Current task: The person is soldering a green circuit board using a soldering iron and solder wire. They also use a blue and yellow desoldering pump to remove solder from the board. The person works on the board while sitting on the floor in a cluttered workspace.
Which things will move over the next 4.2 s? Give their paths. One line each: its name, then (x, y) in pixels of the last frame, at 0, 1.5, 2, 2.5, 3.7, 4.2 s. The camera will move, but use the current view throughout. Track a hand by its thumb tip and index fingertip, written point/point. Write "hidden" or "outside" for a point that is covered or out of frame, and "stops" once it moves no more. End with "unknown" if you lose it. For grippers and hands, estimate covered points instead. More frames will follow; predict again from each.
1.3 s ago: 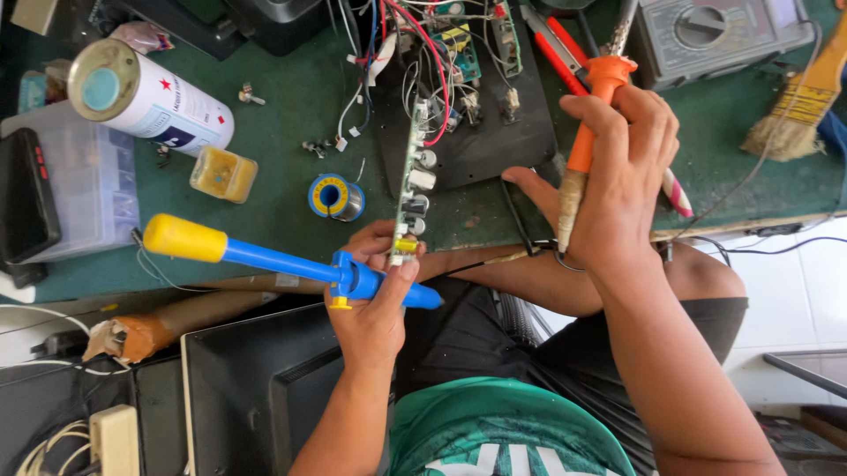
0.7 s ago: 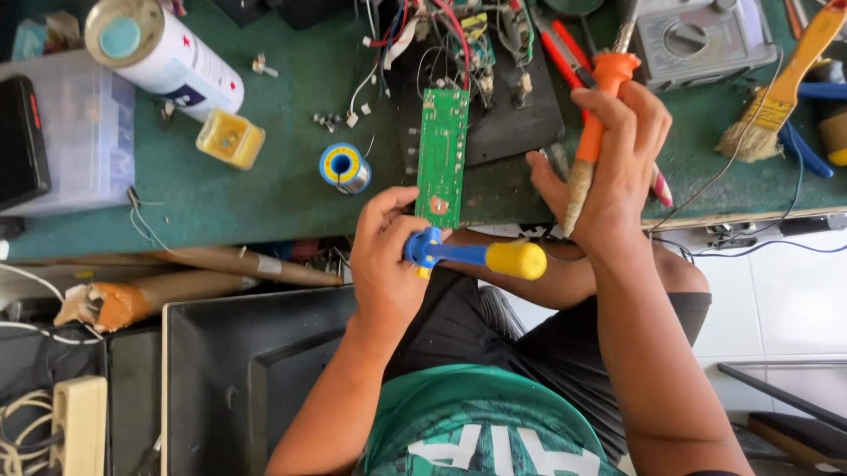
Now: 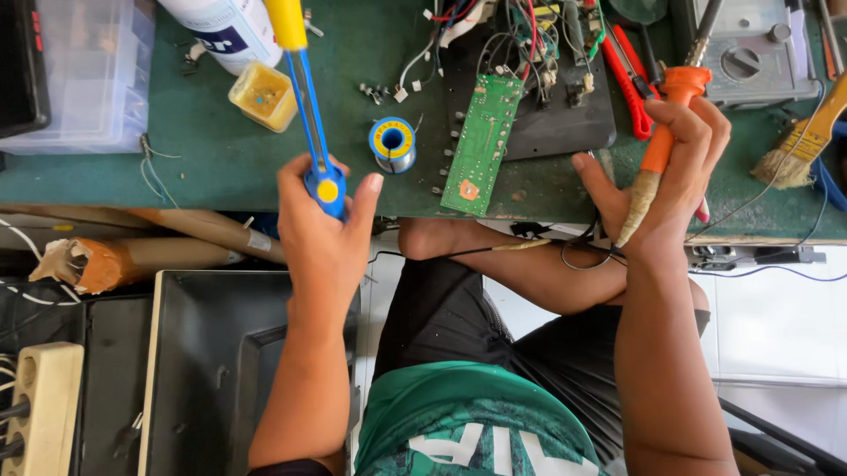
green circuit board: (482, 144) (490, 126) (478, 131) stops
blue and yellow desoldering pump: (318, 159) (307, 126) stops
orange soldering iron: (678, 99) (735, 47) (715, 64) (744, 89) (614, 237) (565, 251)
blue and yellow solder wire spool: (392, 143) (392, 143) (392, 143) (385, 138) (384, 173) (392, 207)
left hand: (371, 179)/(329, 167) (492, 171)/(484, 87) (490, 193)/(458, 131) (390, 156)/(362, 113) (427, 161)/(391, 129) (427, 178)/(393, 159)
right hand: (575, 156)/(653, 109) (610, 134)/(709, 47) (607, 131)/(682, 70) (654, 115)/(712, 95) (629, 288)/(625, 246) (570, 272)/(579, 250)

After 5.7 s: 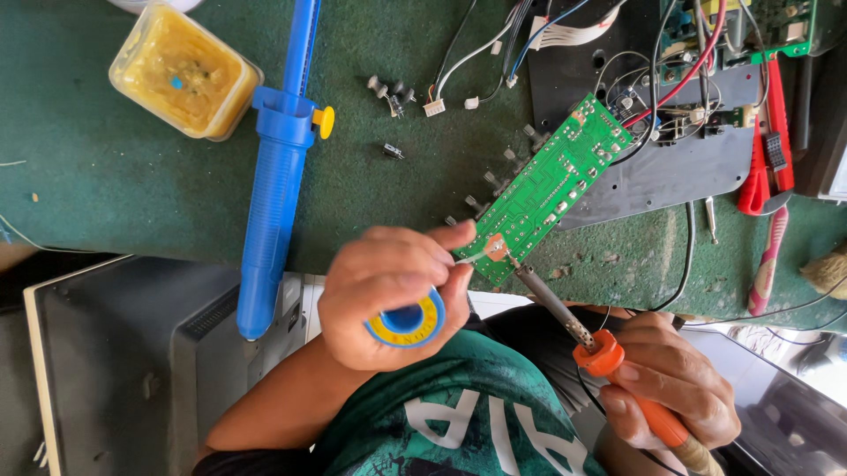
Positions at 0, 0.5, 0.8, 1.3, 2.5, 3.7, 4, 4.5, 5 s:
blue and yellow desoldering pump: (285, 136) (285, 136) (285, 136) (285, 136) (285, 136) (39, 314) (320, 468) outside (518, 440)
orange soldering iron: (609, 365) (607, 364) (607, 365) (607, 361) (603, 358) (626, 360) stops
blue and yellow solder wire spool: (404, 315) (388, 204) stops
left hand: (469, 277)/(427, 278) (513, 310)/(465, 243) (495, 276)/(466, 233) (506, 288)/(467, 233) (505, 288)/(466, 230) (236, 459)/(168, 245) outside/(471, 434) outside/(669, 426) outside/(690, 379)
right hand: (614, 399)/(628, 371) (610, 392)/(625, 371) (611, 393)/(622, 369) (611, 391)/(621, 368) (608, 389)/(616, 363) (623, 378)/(633, 368) stops

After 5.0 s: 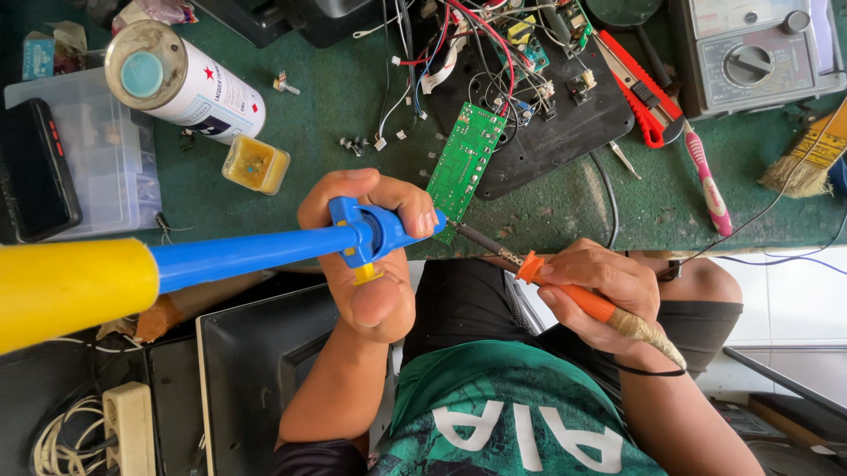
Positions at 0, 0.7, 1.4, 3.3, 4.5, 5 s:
blue and yellow desoldering pump: (331, 241) (352, 239) (491, 348) (362, 244) (246, 276) (338, 271)
orange soldering iron: (543, 274) (548, 272) (645, 302) outside hidden hidden
small gray pump nozzle sleeve: hidden hidden hidden hidden (455, 304) (534, 336)
left hand: (373, 307)/(370, 186) (403, 276)/(395, 195) (515, 427)/(482, 332) (379, 230)/(391, 245) (166, 342)/(252, 266) (268, 298)/(340, 263)
right hand: (542, 292)/(547, 278) (549, 291)/(554, 276) (720, 368)/(680, 310) outside (551, 361)/(544, 350) (521, 356)/(555, 360)

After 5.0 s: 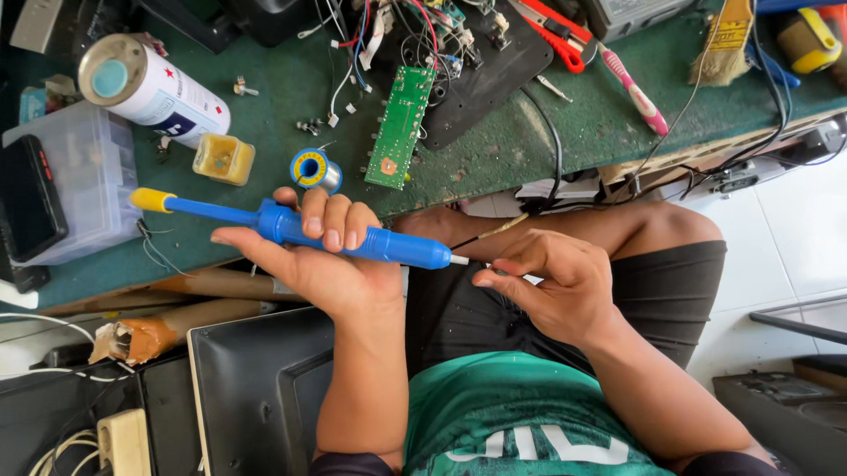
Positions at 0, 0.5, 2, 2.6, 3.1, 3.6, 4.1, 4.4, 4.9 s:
blue and yellow desoldering pump: (294, 227) (352, 300) (298, 305) (279, 298) (494, 323) (509, 319) (525, 333) (493, 304) (274, 286)
small gray pump nozzle sleeve: (492, 267) (482, 305) (463, 300) hidden hidden hidden hidden hidden hidden
left hand: (225, 246)/(288, 206) (301, 290)/(336, 284) (248, 350)/(290, 280) (271, 348)/(313, 272) (514, 378)/(470, 314) (535, 371)/(519, 300) (578, 406)/(546, 313) (512, 362)/(496, 288) (232, 326)/(276, 260)
right hand: (479, 283)/(511, 278) (471, 321)/(472, 300) (449, 307)/(468, 299) (477, 284)/(486, 269) (660, 268)/(677, 247) (658, 262)/(670, 248) (585, 300)/(599, 287) (752, 211)/(768, 207) (486, 298)/(492, 292)

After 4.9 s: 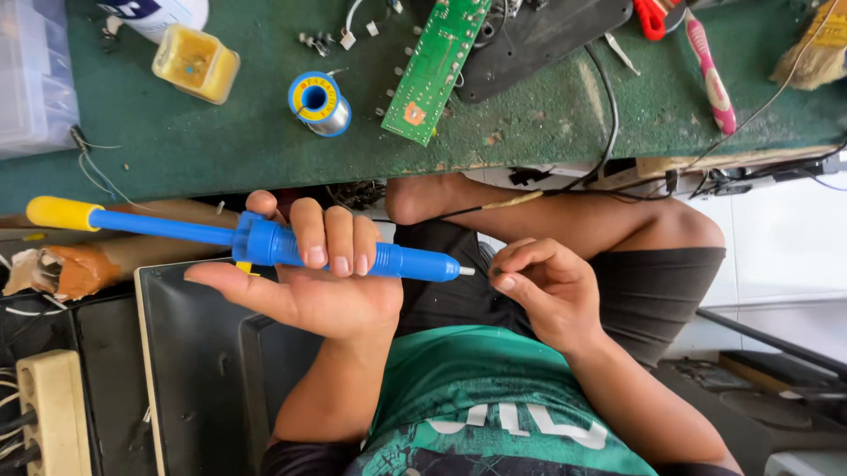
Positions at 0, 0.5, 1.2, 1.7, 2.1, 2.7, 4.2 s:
blue and yellow desoldering pump: (265, 241) (286, 241) (293, 236) (297, 244) (311, 239) (306, 243) (390, 209)
small gray pump nozzle sleeve: hidden (492, 287) (477, 285) (488, 291) (457, 308) (472, 295) hidden
left hand: (205, 284)/(271, 209) (234, 279)/(305, 207) (233, 267)/(296, 200) (246, 284)/(321, 219) (248, 242)/(312, 203) (241, 271)/(300, 210) (418, 268)/(372, 195)
right hand: (502, 280)/(509, 273) (497, 288)/(495, 280) (499, 287)/(484, 276) (500, 292)/(494, 283) (481, 301)/(467, 298) (487, 301)/(477, 292) outside

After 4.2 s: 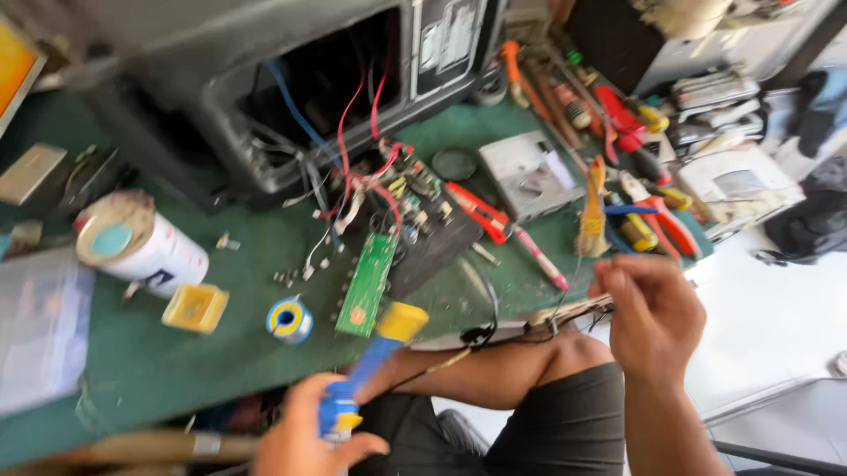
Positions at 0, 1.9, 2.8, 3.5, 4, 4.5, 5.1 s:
blue and yellow desoldering pump: (351, 390) (262, 305) stops
orange soldering iron: (511, 59) (398, 313) (363, 306) stops
blue and yellow solder wire spool: (288, 320) (389, 387) (316, 353) stops
left hand: (378, 439)/(334, 381) (419, 379)/(405, 362) (344, 330)/(319, 323) stops
right hand: (609, 268)/(611, 263) (462, 408)/(487, 370) (465, 365)/(463, 343) (459, 360)/(457, 342) stops

